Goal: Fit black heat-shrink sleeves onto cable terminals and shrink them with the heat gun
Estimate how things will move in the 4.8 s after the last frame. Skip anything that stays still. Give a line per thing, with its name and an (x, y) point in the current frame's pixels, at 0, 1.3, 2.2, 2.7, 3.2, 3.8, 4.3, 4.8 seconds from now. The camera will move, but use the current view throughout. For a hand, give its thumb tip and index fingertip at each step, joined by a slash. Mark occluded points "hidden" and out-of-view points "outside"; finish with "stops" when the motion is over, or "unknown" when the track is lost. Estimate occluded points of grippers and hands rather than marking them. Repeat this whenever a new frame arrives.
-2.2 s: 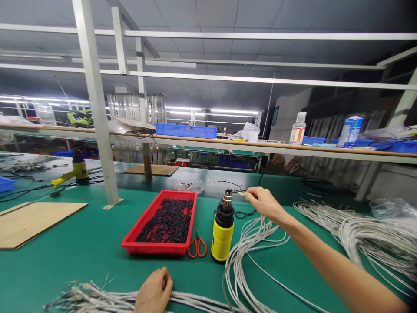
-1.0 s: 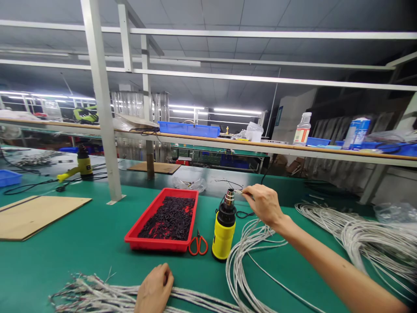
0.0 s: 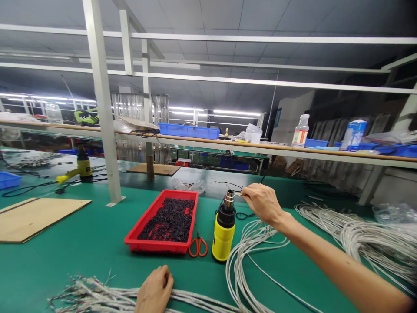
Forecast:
right hand: (245, 194)/(246, 200) (252, 196)/(252, 201) (241, 196)/(244, 204) (251, 198)/(253, 206) (246, 196)/(245, 200) (242, 197)/(241, 200) (248, 200)/(246, 203) (250, 196)/(250, 204)

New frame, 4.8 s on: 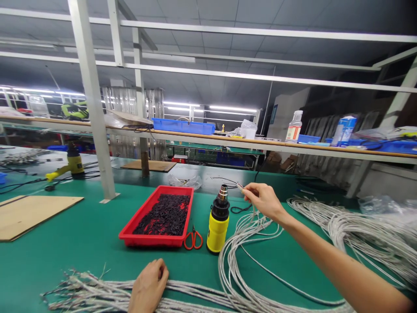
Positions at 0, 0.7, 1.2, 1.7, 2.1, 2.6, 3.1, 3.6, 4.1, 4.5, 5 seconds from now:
white cable with terminal: (225, 247) (226, 244) (226, 243) (223, 241) (225, 245) (225, 246) (223, 243) (222, 243) (224, 243) (244, 258) (250, 268)
right hand: (242, 190)/(243, 197) (237, 186)/(239, 196) (235, 186)/(238, 195) (236, 189)/(235, 193) (235, 190)/(234, 193) (234, 191)/(233, 194) (234, 190)/(234, 197) (234, 191)/(235, 200) (239, 193)/(239, 201) (254, 202)/(254, 208) (264, 212)/(266, 216)

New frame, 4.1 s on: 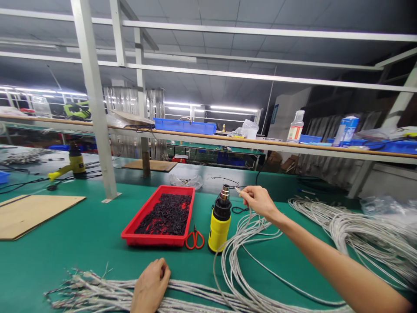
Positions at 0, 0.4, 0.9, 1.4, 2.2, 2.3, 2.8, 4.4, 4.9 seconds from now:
white cable with terminal: (225, 243) (246, 258) (252, 268) (238, 246) hidden hidden hidden hidden hidden
left hand: (167, 266)/(166, 276) (167, 267)/(165, 277) (168, 266)/(166, 277) (169, 266)/(166, 276) (169, 263)/(168, 272) (166, 262)/(166, 271) outside unknown
right hand: (241, 193)/(241, 200) (256, 202)/(255, 208) (266, 212)/(268, 216) (280, 204)/(280, 205) (244, 259)/(239, 257) (225, 279)/(219, 283) (167, 289)/(167, 287) unknown

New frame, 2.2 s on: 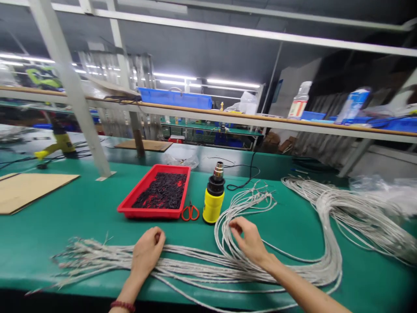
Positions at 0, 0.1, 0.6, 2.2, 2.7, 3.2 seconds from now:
left hand: (165, 233)/(165, 240) (162, 232)/(163, 239) outside unknown
right hand: (235, 229)/(231, 228) (216, 245)/(211, 248) (165, 253)/(165, 252) unknown

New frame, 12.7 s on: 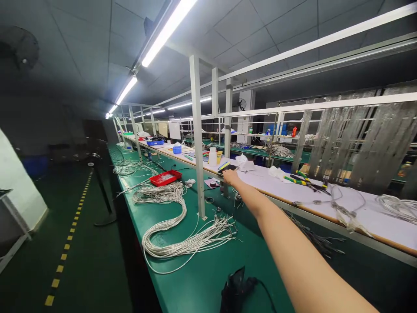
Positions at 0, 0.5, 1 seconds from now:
smartphone in a light case: (228, 169) (218, 203) outside

